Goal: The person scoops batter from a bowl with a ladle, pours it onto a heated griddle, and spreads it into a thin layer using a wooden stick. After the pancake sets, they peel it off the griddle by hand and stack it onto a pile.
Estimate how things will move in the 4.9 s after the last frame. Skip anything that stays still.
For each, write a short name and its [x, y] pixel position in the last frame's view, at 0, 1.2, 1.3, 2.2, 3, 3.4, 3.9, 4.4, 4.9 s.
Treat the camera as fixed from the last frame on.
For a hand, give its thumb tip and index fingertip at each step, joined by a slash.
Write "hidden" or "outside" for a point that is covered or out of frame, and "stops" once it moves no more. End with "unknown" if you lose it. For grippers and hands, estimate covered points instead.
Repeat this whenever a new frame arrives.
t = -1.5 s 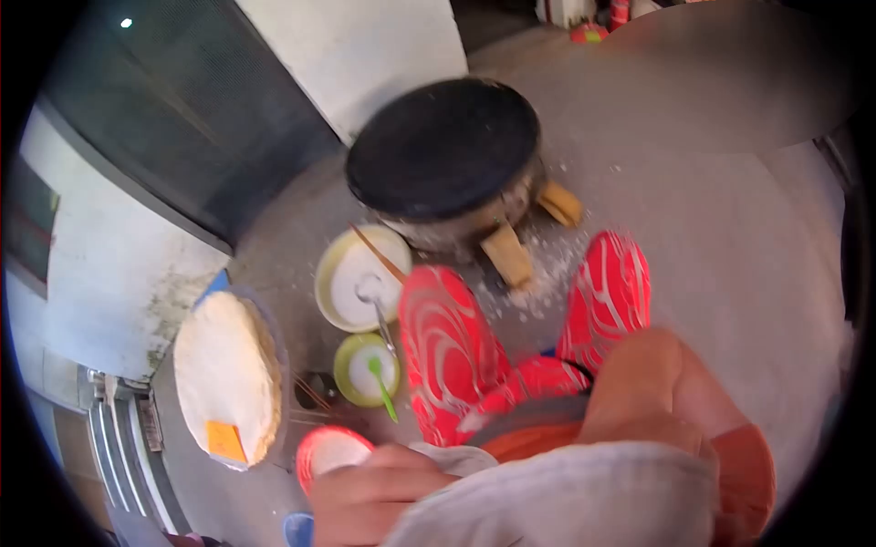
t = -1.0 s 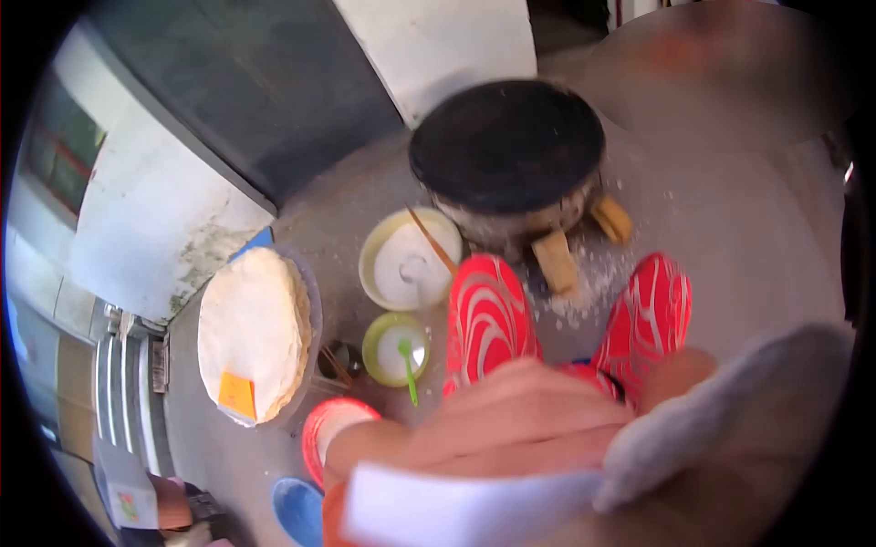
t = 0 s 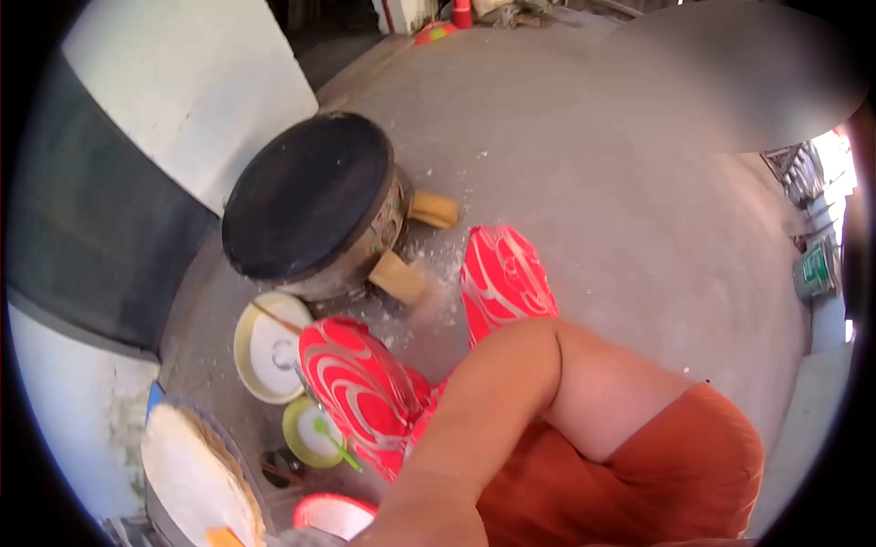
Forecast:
off-white cloth: hidden [384, 499] [380, 496] [372, 476] stops
metal ladle: [298, 375] [298, 375] [298, 375] [298, 375] [282, 366] stops
flat wooden spreading stick: [276, 319] [276, 319] [276, 319] [268, 329] [245, 280] [256, 280] stops

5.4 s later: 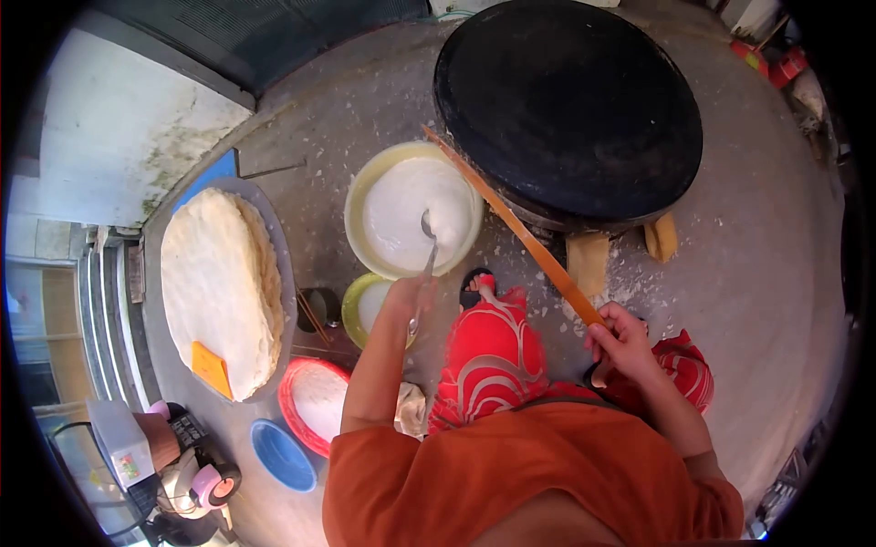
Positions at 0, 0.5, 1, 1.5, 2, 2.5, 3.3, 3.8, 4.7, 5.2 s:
metal ladle: [431, 260] [368, 257] [356, 242] [412, 256] [431, 260] [368, 278] [400, 289] [334, 230] [474, 113] [464, 103]
flat wooden spreading stick: [517, 227] [519, 211] [523, 198] [507, 217] [507, 216] [530, 208] [544, 216] [554, 208] [530, 104] [545, 114]
left hand: [424, 277]/[433, 281] [358, 303]/[375, 299] [359, 296]/[371, 293] [399, 287]/[396, 288] [424, 274]/[436, 280] [358, 317]/[376, 314] [394, 305]/[408, 306] [321, 274]/[353, 263] [485, 130]/[489, 129] [475, 136]/[478, 131]
right hand: [594, 327]/[595, 322] [601, 323]/[597, 318] [613, 313]/[599, 310] [599, 322]/[596, 305] [597, 321]/[595, 304] [600, 330]/[602, 317] [606, 332]/[606, 321] [631, 319]/[627, 292] [606, 171]/[593, 139] [606, 168]/[593, 143]

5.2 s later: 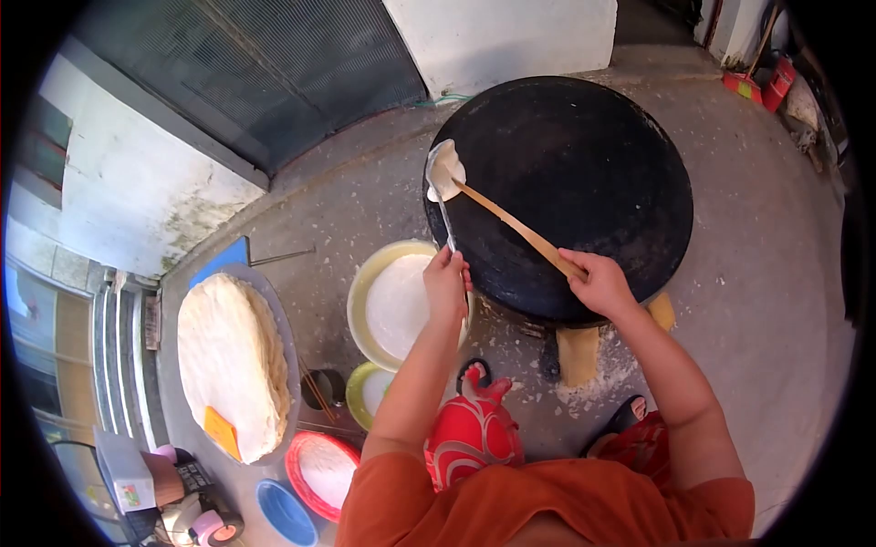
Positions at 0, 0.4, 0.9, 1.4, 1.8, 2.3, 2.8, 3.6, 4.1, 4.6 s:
metal ladle: [445, 216] [419, 164] [388, 223] [410, 339] [409, 337] [411, 337] [410, 335] [418, 336] stops
flat wooden spreading stick: [517, 227] [497, 239] [473, 215] [511, 177] [483, 187] [534, 139] [521, 157] [545, 148] [599, 137] [587, 137]
left hand: [454, 252]/[457, 244] [415, 183]/[434, 171] [385, 264]/[404, 239] [408, 363]/[420, 351] [409, 364]/[419, 352] [409, 363]/[419, 351] [409, 362]/[420, 351] [414, 359]/[424, 350] stops
right hand: [578, 276]/[565, 252] [592, 288]/[572, 262] [552, 255]/[531, 231] [554, 228]/[542, 201] [540, 221]/[530, 197] [570, 193]/[562, 168] [560, 197]/[555, 173] [585, 209]/[581, 177] [606, 197]/[616, 168] [604, 205]/[617, 175]

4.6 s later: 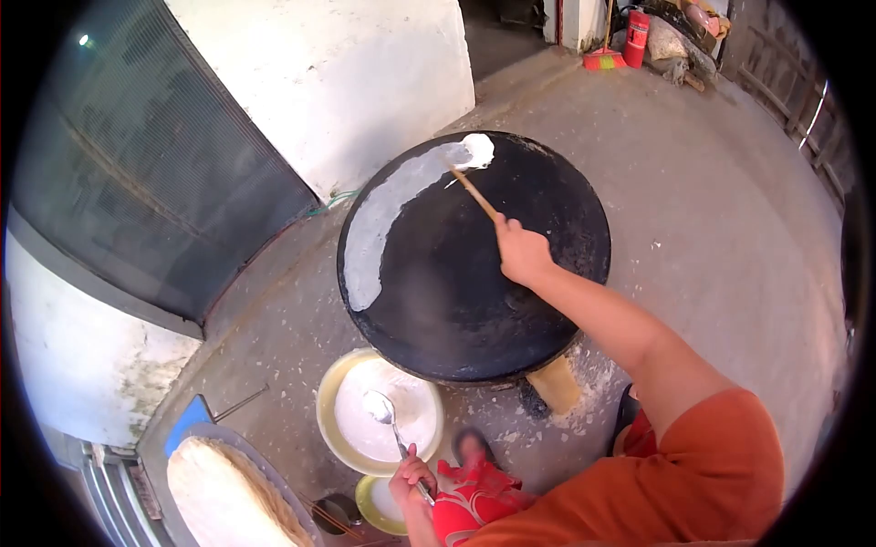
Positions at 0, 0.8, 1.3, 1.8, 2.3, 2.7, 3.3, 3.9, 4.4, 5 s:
metal ladle: [397, 436] [380, 460] [410, 443] [404, 446] [397, 446] [396, 450] [391, 455] [390, 465] [383, 478] [376, 484]
flat wooden spreading stick: [475, 193] [536, 178] [530, 182] [490, 217] [520, 195] [459, 249] [471, 260] [463, 327] [443, 353] [414, 381]
left hand: [406, 459]/[411, 447] [392, 486]/[398, 470] [421, 474]/[435, 458] [417, 477]/[430, 462] [412, 481]/[426, 464] [411, 482]/[424, 466] [407, 485]/[420, 469] [404, 492]/[418, 476] [397, 503]/[412, 488] [393, 511]/[409, 495]
right hand: [516, 248]/[516, 214] [571, 199]/[558, 186] [557, 207]/[544, 202] [534, 236]/[524, 229] [547, 233]/[540, 225] [505, 257]/[495, 250] [517, 281]/[505, 275] [524, 340]/[513, 334] [499, 410]/[494, 384] [442, 436]/[435, 399]

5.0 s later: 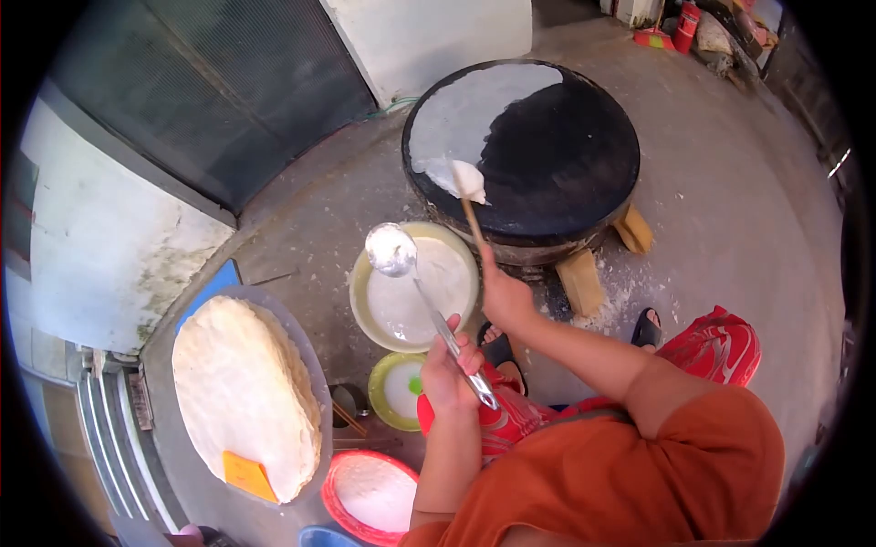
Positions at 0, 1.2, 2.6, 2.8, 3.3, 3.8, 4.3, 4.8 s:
metal ladle: [426, 301] [436, 305] [466, 288] [469, 286] [474, 278] [479, 260] [486, 245] [486, 240]
flat wooden spreading stick: [471, 219] [496, 240] [626, 187] [596, 237] [643, 205] [646, 147] [618, 103] [597, 83]
left hand: [437, 336]/[456, 319] [440, 335]/[460, 318] [467, 318]/[485, 302] [469, 314]/[486, 299] [476, 305]/[491, 290] [481, 288]/[496, 273] [488, 275]/[504, 259] [488, 270]/[502, 256]
right hand: [487, 281]/[487, 240] [530, 300]/[534, 260] [651, 241]/[645, 218] [644, 257]/[636, 233] [671, 223]/[658, 205] [672, 177]/[659, 161] [643, 126]/[627, 110] [623, 101]/[609, 93]

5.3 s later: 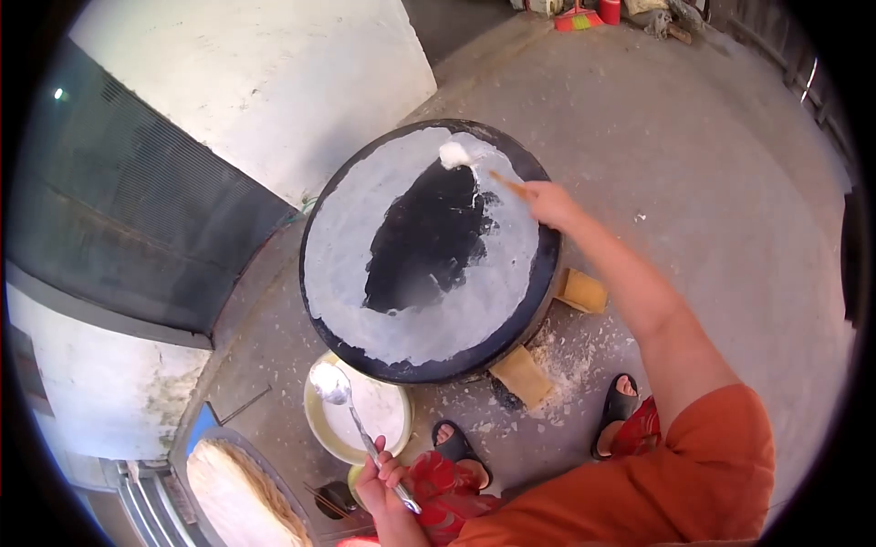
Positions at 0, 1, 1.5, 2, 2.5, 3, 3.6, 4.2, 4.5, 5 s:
metal ladle: [359, 425] [351, 450] [347, 453] [345, 453] [345, 457] [347, 461] [352, 456] stops
flat wooden spreading stick: [509, 185] [434, 226] [419, 262] [433, 258] [416, 348] [405, 349] [470, 254] [487, 261] [511, 240] [542, 227]
left hand: [366, 455]/[379, 440] [361, 476]/[373, 462] [358, 477]/[369, 464] [357, 478]/[369, 465] [356, 479]/[368, 467] [357, 481]/[368, 468] [360, 478]/[372, 465] stops
right hand: [532, 193]/[523, 189] [471, 242]/[462, 233] [467, 274]/[458, 266] [483, 271]/[473, 265] [469, 360]/[446, 344] [486, 369]/[462, 353] [517, 307]/[507, 286] [525, 308]/[512, 285] [550, 282]/[545, 263] [570, 258]/[559, 250]

